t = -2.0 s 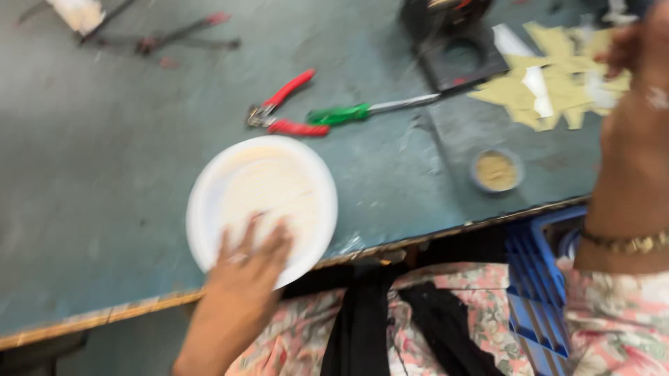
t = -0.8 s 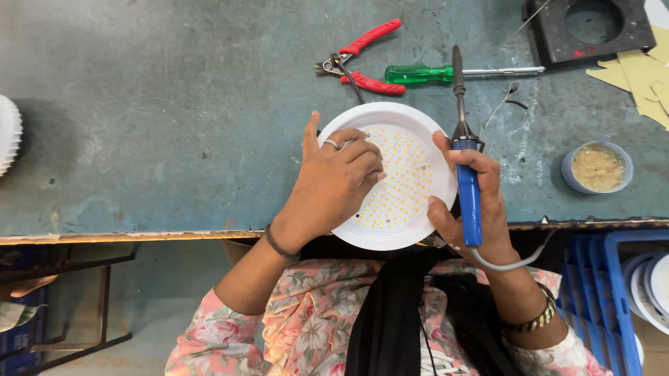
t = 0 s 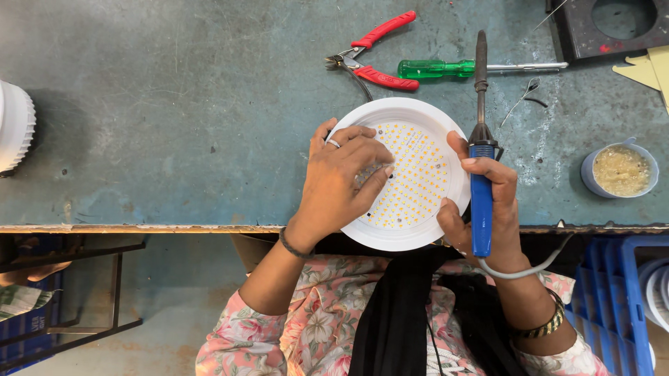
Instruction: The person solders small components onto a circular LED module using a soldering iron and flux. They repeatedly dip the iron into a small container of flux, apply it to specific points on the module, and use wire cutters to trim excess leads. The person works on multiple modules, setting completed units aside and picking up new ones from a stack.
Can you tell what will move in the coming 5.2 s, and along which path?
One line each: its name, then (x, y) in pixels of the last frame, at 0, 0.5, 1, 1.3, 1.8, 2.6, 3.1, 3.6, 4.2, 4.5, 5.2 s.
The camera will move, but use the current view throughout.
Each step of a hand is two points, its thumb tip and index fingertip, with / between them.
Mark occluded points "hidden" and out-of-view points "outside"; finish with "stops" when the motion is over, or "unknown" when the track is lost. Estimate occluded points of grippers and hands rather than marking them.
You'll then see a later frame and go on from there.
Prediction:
round white LED module: (397, 173) (396, 174) (396, 174) (396, 175) (395, 174) (336, 183) (264, 135) (381, 168) (388, 169) stops
blue-handled soldering iron: (481, 146) (481, 147) (481, 147) (479, 148) (488, 148) (498, 158) (504, 165) (474, 165) (467, 176) (465, 178) (462, 182)
left hand: (387, 171)/(388, 162) (384, 164)/(384, 151) (378, 157)/(374, 155) (375, 155)/(370, 156) (360, 242)/(357, 216) (282, 200)/(262, 187) (176, 110)/(175, 117) unknown
right hand: (440, 201)/(470, 167) (440, 200)/(470, 166) (440, 201)/(469, 167) (439, 201)/(467, 168) (434, 196)/(473, 166) (428, 213)/(479, 176) (428, 216)/(487, 186) (423, 212)/(457, 189) (424, 213)/(455, 199) stops

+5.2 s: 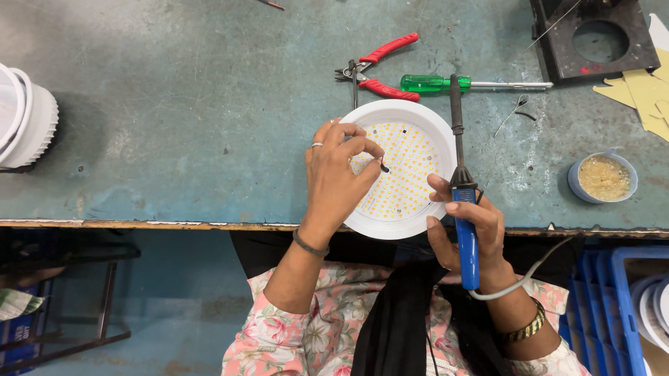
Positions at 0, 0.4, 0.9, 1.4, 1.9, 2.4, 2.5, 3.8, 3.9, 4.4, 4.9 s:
round white LED module: (391, 169) (393, 168) (393, 169) (395, 168) (391, 176) (432, 162) (432, 162) (431, 179) stops
blue-handled soldering iron: (463, 185) (465, 186) (465, 186) (453, 183) (469, 203) outside outside (516, 143) (513, 142) (508, 147) (547, 144)
small blue flux cup: (603, 179) (603, 179) (603, 179) (603, 179) (603, 179) (603, 179) (603, 179) (459, 181) (456, 180) (453, 183) (478, 178)
left hand: (377, 164)/(377, 155) (379, 169)/(384, 161) (387, 177)/(384, 172) (386, 178)/(380, 174) (380, 180)/(378, 179) (415, 165)/(409, 166) (416, 166)/(410, 166) (423, 182)/(420, 178) stops
right hand: (428, 216)/(454, 204) (428, 216)/(454, 204) (429, 216)/(455, 204) (417, 226)/(442, 209) (406, 247)/(456, 227) (567, 211)/outside (570, 206)/(668, 179) (451, 210)/(489, 169) (447, 208)/(485, 169) (446, 209)/(480, 174) (467, 208)/(520, 169)

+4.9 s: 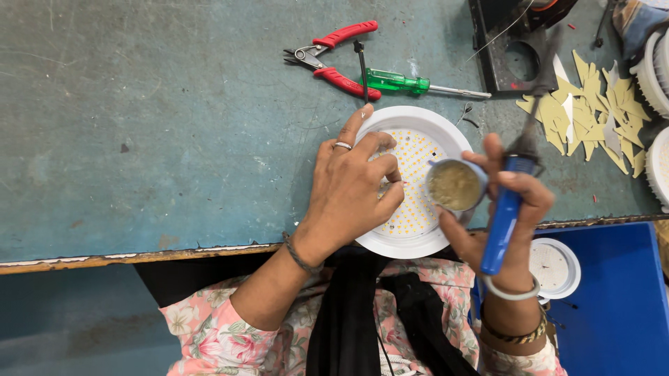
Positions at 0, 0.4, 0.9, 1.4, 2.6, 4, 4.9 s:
round white LED module: (405, 182) (410, 183) (414, 178) (352, 194) (350, 202) (363, 193) (363, 193)
blue-handled soldering iron: (522, 157) (628, 187) (593, 209) (481, 192) (550, 150) (483, 213) (478, 207)
small blue flux cup: (456, 185) (542, 189) (519, 187) stops
left hand: (394, 182)/(389, 181) (395, 184)/(387, 185) (396, 180)/(390, 183) (346, 197)/(337, 193) (342, 204)/(340, 199) (345, 198)/(343, 198) (350, 193)/(346, 192)
right hand: (438, 211)/(503, 180) (511, 205)/(599, 203) (488, 211)/(569, 197) (434, 231)/(475, 202) (566, 133)/(550, 137) (500, 203)/(498, 200) (487, 196)/(480, 194)

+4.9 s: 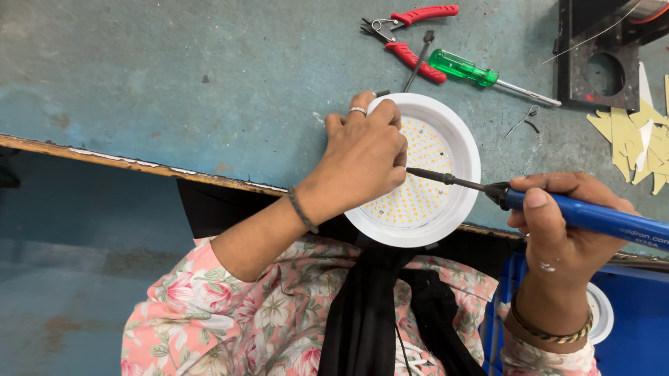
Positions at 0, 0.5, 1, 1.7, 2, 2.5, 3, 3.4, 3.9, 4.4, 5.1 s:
round white LED module: (407, 170) (409, 174) (406, 175) (400, 180) (399, 180) (404, 181) (411, 149) (401, 178) stops
blue-handled soldering iron: (525, 200) (529, 208) (522, 208) (528, 219) (529, 227) (472, 204) (523, 128) (507, 135) (514, 145) (507, 151) (505, 150)
left hand: (394, 168)/(390, 166) (398, 179)/(391, 173) (394, 178)/(388, 175) (388, 182)/(382, 178) (385, 183)/(379, 178) (395, 174)/(403, 149) (385, 147)/(389, 140) (384, 188)/(385, 175) (384, 186)/(381, 184) (376, 185)/(378, 186) (363, 190)/(374, 181)
right hand: (538, 188)/(529, 189) (547, 194)/(539, 198) (529, 196)/(519, 193) (529, 205)/(520, 200) (530, 211)/(522, 204) (434, 228)/(470, 211) (461, 177)/(505, 142) (451, 189)/(494, 155) (449, 185)/(500, 159) (448, 188)/(495, 164) (448, 187)/(494, 163)

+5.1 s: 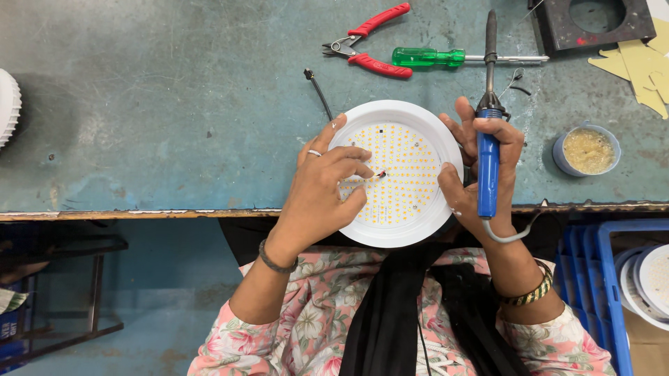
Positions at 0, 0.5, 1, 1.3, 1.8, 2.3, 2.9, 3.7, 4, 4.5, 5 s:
round white LED module: (391, 173) (391, 173) (392, 172) (391, 169) (392, 172) (393, 172) (395, 172) (395, 171) (409, 163) stops
blue-handled soldering iron: (489, 115) (490, 114) (491, 113) (495, 114) (494, 115) (489, 115) (489, 116) (493, 122) (522, 138) (518, 136) (649, 183)
left hand: (358, 188)/(367, 177) (367, 191)/(370, 184) (378, 193)/(381, 187) (373, 184)/(380, 179) (381, 196)/(384, 190) (382, 187)/(382, 181) (387, 182)/(381, 180) (383, 187)/(383, 180) (394, 176)/(390, 172) (392, 172)/(388, 168) (390, 172)/(385, 167)
right hand: (444, 166)/(478, 131) (445, 167)/(479, 132) (446, 165)/(481, 131) (446, 163)/(485, 131) (447, 170)/(484, 134) (445, 168)/(479, 135) (446, 168)/(479, 133) (446, 171)/(480, 139) (458, 174)/(503, 155) (454, 175)/(502, 155) (553, 177)/(662, 164)

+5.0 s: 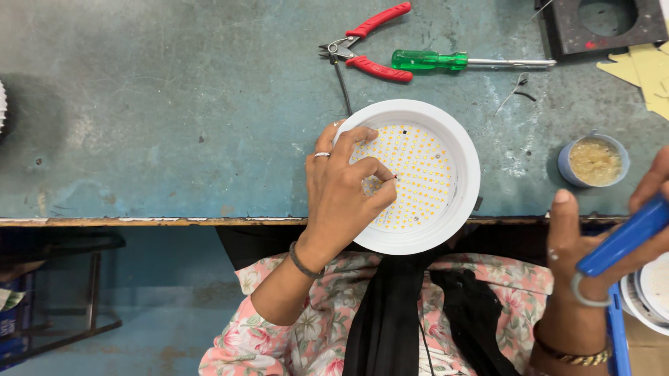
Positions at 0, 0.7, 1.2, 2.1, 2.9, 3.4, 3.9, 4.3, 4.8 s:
round white LED module: (406, 176) (387, 182) (381, 169) (382, 169) (383, 167) (391, 169) (398, 173) (398, 172) (404, 171)
blue-handled soldering iron: (656, 212) (668, 158) (481, 136) (471, 153) (465, 151) (638, 144) outside outside (652, 170)
small blue flux cup: (594, 162) (559, 174) (425, 171) (416, 177) (409, 178) (521, 158) (571, 146) (557, 146) (557, 146)
left hand: (387, 188)/(382, 183) (380, 187)/(376, 179) (378, 176)/(370, 164) (377, 174)/(368, 163) (377, 175)/(369, 163) (380, 175)/(375, 176) (382, 181)/(380, 181) (386, 180)/(380, 179) (389, 181)/(384, 181)
right hand: (556, 197)/outside (520, 200)/(639, 169) (413, 202)/(454, 163) (407, 207)/(440, 179) (402, 208)/(433, 179) (492, 184)/(590, 173) (539, 168)/(637, 156) (531, 164)/(634, 155) (513, 198)/(606, 193)

